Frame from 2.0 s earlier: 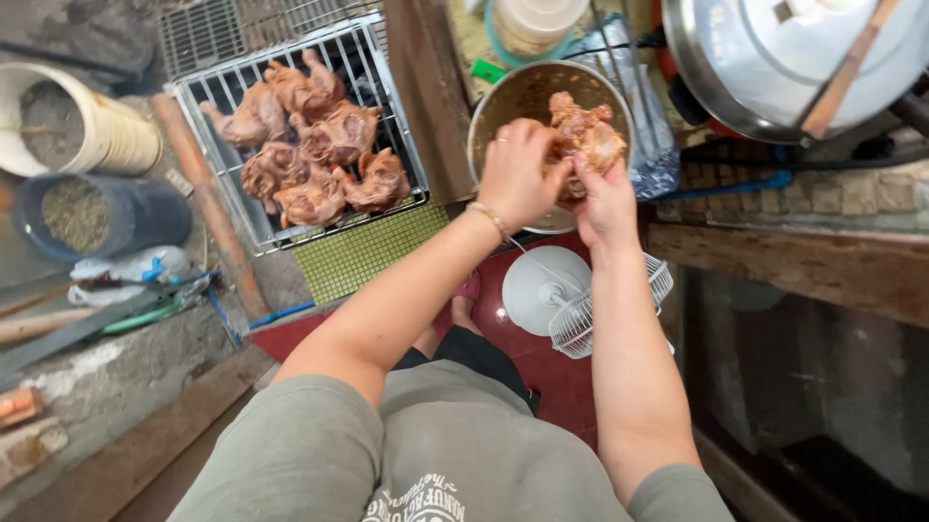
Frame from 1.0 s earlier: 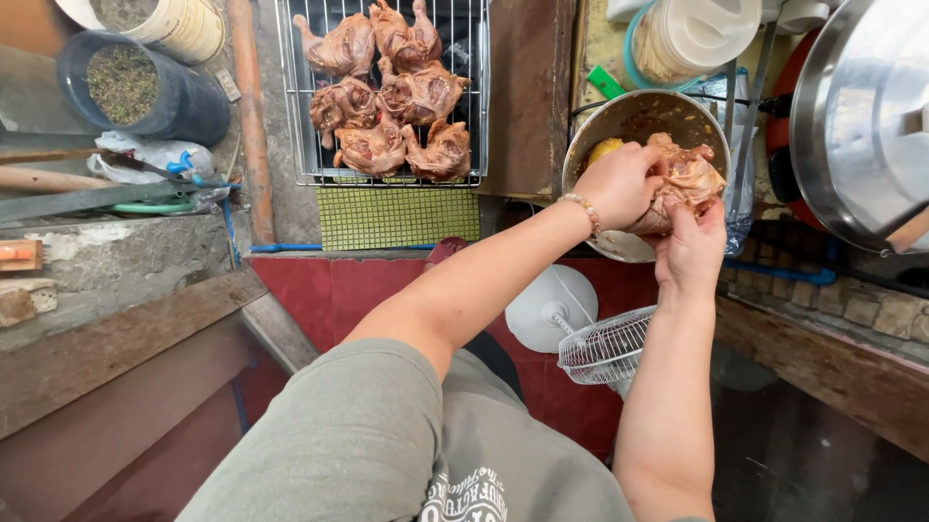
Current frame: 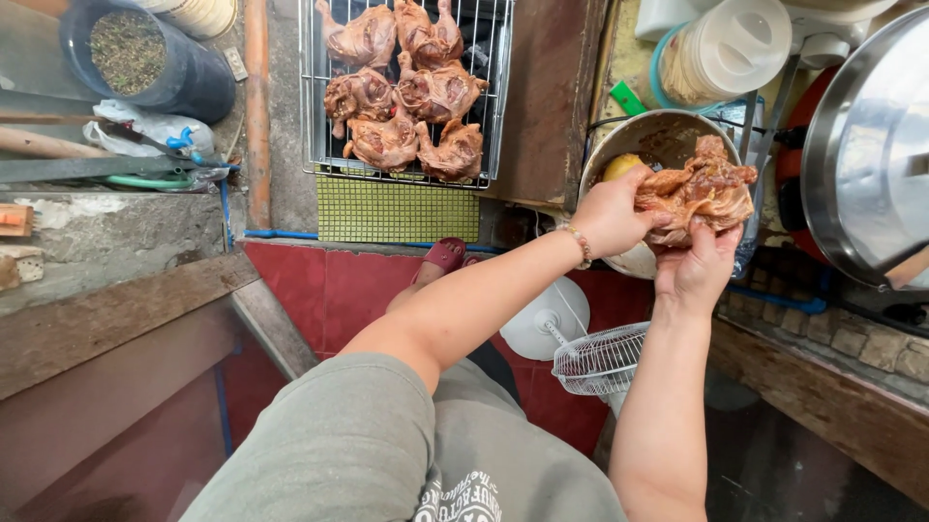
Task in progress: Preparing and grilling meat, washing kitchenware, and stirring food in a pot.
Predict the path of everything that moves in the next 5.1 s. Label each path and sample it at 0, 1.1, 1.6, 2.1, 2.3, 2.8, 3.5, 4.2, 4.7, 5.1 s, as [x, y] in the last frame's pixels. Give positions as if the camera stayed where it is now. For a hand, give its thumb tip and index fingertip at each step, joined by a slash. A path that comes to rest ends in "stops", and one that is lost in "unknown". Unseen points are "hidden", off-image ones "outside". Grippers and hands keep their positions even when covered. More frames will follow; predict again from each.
marinated chicken piece: [697, 194] [695, 201] [717, 198] [724, 199] [729, 201] [730, 205] [733, 208] [687, 208] [664, 205] [685, 174]
yellow lemon piece: [623, 167] [623, 167] [623, 167] [640, 198] [651, 183] [656, 180] [650, 164] [661, 155] [673, 174] [671, 190]
left hand: [667, 217]/[652, 175] [656, 194]/[664, 150] [632, 169]/[652, 146] [625, 199]/[640, 165] [663, 211]/[644, 177] [651, 195]/[645, 170] [640, 179]/[645, 146] [649, 170]/[656, 146] [675, 197]/[674, 166] [656, 196]/[667, 175]
right hand: [695, 217]/[728, 187] [689, 218]/[724, 187] [708, 217]/[752, 195] [709, 219]/[748, 203] [714, 222]/[754, 208] [716, 223]/[754, 211] [714, 223]/[755, 211] [677, 217]/[711, 199] [678, 208]/[721, 176] [667, 213]/[696, 178]

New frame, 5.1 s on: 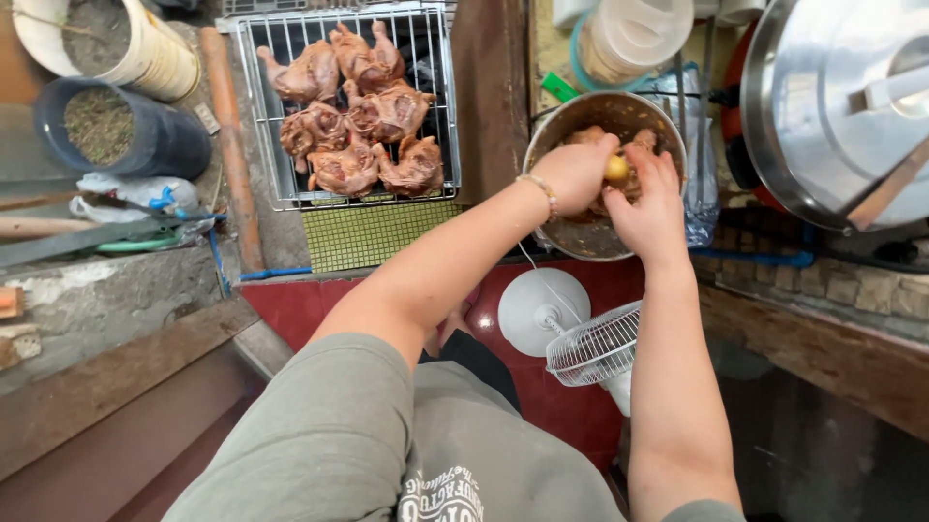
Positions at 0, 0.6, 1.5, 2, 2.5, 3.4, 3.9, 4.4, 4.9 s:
marinated chicken piece: [621, 151] [608, 200] [608, 200] [608, 200] [608, 200] [608, 200] [608, 200] [608, 163] [622, 171]
yellow lemon piece: [615, 168] [633, 156] [647, 139] [645, 136] [646, 131] [635, 142] [643, 158] [650, 173] [651, 194]
left hand: [600, 176]/[607, 154] [612, 180]/[627, 136] [641, 165]/[629, 151] [632, 152]/[623, 151] [647, 151]/[631, 151] [652, 144]/[626, 153] [655, 126]/[638, 143] [592, 212]/[629, 161] [612, 195]/[613, 154]
right hand: [613, 192]/[633, 152] [609, 142]/[630, 148] [647, 110]/[657, 134] [641, 109]/[647, 133] [675, 93]/[664, 114] [676, 126]/[642, 119] [677, 109]/[649, 131] [632, 171]/[662, 151] [662, 189]/[669, 171]

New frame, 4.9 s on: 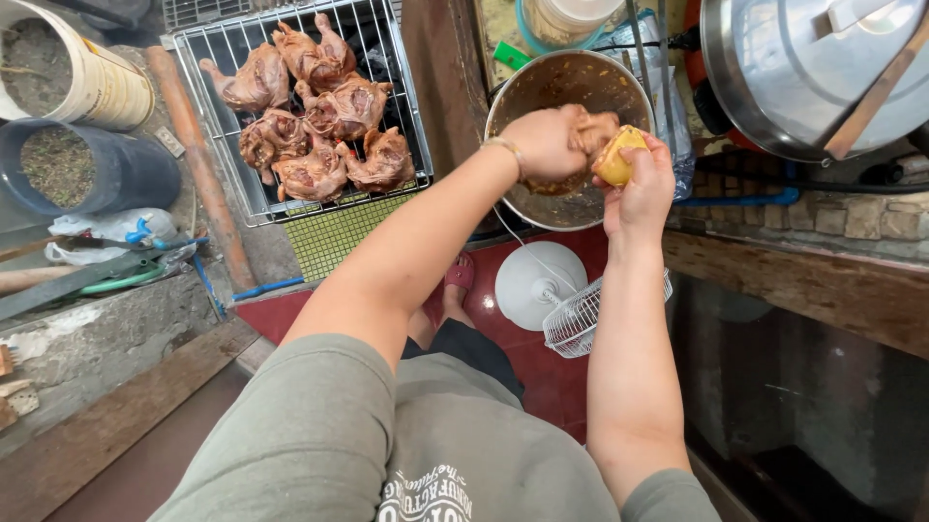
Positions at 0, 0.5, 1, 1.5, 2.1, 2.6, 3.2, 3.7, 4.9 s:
marinated chicken piece: [588, 135] [569, 119] [569, 144] [569, 140] [581, 129] [547, 125] stops
yellow lemon piece: [620, 155] [609, 158] [605, 155] [607, 151] [606, 160] [610, 139] [602, 133] [614, 141] [586, 138]
left hand: [582, 161]/[578, 118] [556, 103]/[543, 102] [559, 154]/[549, 113] [558, 151]/[532, 109] [554, 155]/[567, 101] [624, 145]/[622, 155] [614, 138]/[603, 154] [598, 165]/[605, 136] [590, 153]/[575, 151]
right hand: [630, 148]/[636, 128] [622, 155]/[631, 132] [620, 152]/[626, 133] [625, 145]/[624, 127] [620, 157]/[628, 139] [621, 131]/[614, 130] [628, 114]/[612, 141] [645, 113]/[623, 128] [609, 111]/[604, 140]

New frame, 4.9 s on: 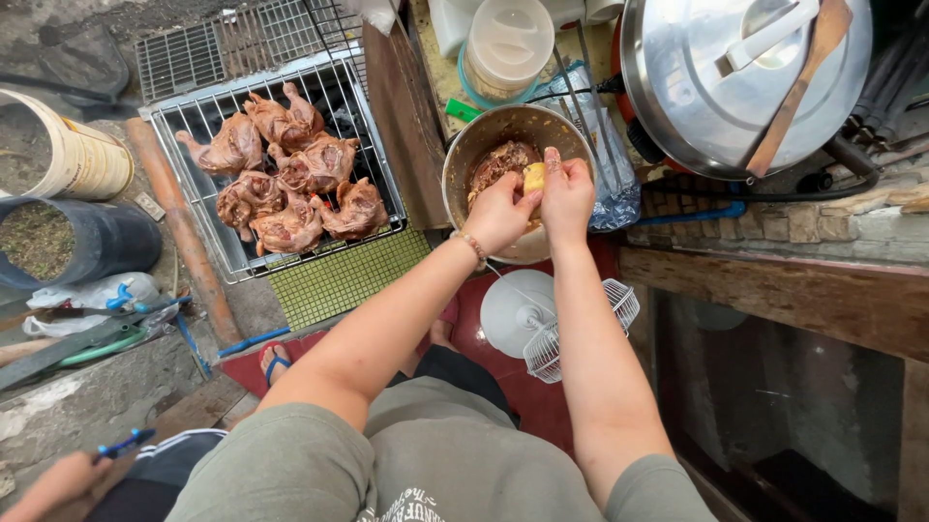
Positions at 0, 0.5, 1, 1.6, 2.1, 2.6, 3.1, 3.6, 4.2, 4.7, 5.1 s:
yellow lemon piece: [534, 177] [551, 187] [544, 181] [525, 180] [526, 183] [533, 193] [521, 187] [522, 183] [539, 185] [532, 182] [544, 177]
marinated chicken leg quarter: [315, 164] [315, 164] [315, 164] [315, 164] [315, 164] [315, 164] [315, 164] [328, 151] [313, 152] [258, 130] [445, 154]
left hand: [538, 190]/[526, 190] [519, 197]/[519, 168] [520, 218]/[522, 187] [523, 209]/[507, 163] [507, 205]/[504, 166] [284, 163]/[272, 149] [309, 185]/[301, 162] [312, 176]/[305, 164] [315, 186]/[297, 163] [273, 178]/[264, 162] [441, 183]/[432, 174]
right hand: [551, 152]/[551, 177] [569, 170]/[563, 171] [558, 169]/[555, 168] [538, 172]/[540, 162] [533, 181]/[543, 168] [535, 188]/[549, 174] [517, 187]/[533, 172] [518, 183]/[533, 168] [530, 187]/[552, 176] [511, 201]/[544, 154] [525, 193]/[554, 162]

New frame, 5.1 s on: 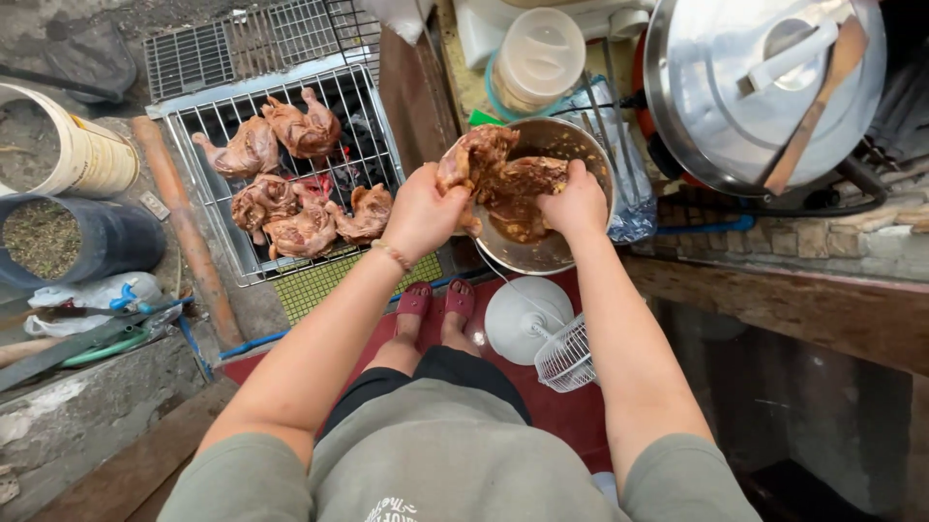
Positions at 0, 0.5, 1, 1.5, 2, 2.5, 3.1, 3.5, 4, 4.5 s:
marinated chicken piece: [525, 184] [570, 183] [552, 175] [538, 174] [554, 166] [575, 158] [571, 164] [560, 170] stops
yellow lemon piece: [559, 186] [597, 199] [589, 194] [545, 222] [575, 216] [594, 214] [590, 219] [576, 219] [564, 224] [556, 226]
marinated chicken leg quarter: [473, 162] [523, 162] [533, 227] [535, 217] [536, 207] [538, 197] [525, 200] hidden hidden hidden
left hand: [464, 190]/[454, 180] [514, 189]/[493, 171] [516, 216]/[502, 199] [511, 220]/[505, 210] [531, 217]/[529, 194] [524, 213]/[538, 195] [514, 196]/[493, 173] [535, 228]/[521, 183] [534, 217]/[519, 189] [527, 227]/[517, 197]
right hand: [540, 201]/[570, 170] [579, 199]/[614, 179] [565, 190]/[597, 177] [551, 195]/[587, 179] [572, 186]/[576, 183] [596, 183]/[590, 180] [592, 189]/[587, 185] [579, 188]/[583, 183] [570, 190]/[579, 188] [548, 239]/[565, 175]

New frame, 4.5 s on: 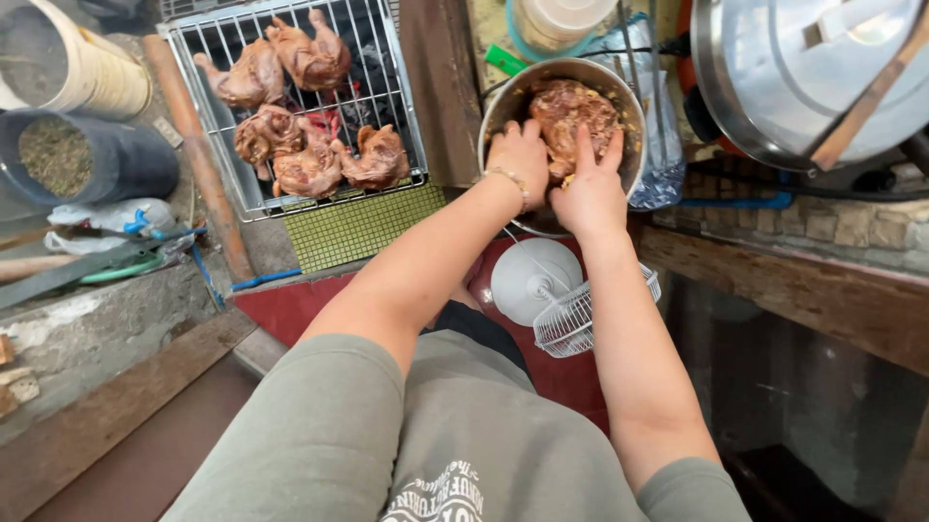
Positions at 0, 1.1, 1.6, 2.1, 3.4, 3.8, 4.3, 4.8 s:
marinated chicken piece: [573, 122] [582, 121] [587, 124] [595, 119] [571, 127] [582, 130] [596, 127] [586, 129]
yellow lemon piece: [568, 181] [583, 193] [587, 189] [593, 187] [566, 190] [574, 195] stops
marinated chicken leg quarter: hidden [555, 158] [543, 163] [548, 148] [521, 148] [550, 143] [553, 135] [502, 127]
left hand: [536, 180]/[530, 147] [547, 168]/[551, 134] [521, 154]/[520, 137] [530, 141]/[525, 119] [527, 123]/[524, 100] [547, 144]/[567, 113] [546, 150]/[567, 128] [485, 121]/[489, 103]
right hand: [558, 195]/[584, 124] [589, 158]/[602, 139] [595, 151]/[608, 132] [603, 151]/[618, 128] [576, 151]/[586, 133] [587, 157]/[595, 140] [596, 158]/[610, 137] [591, 158]/[606, 133]

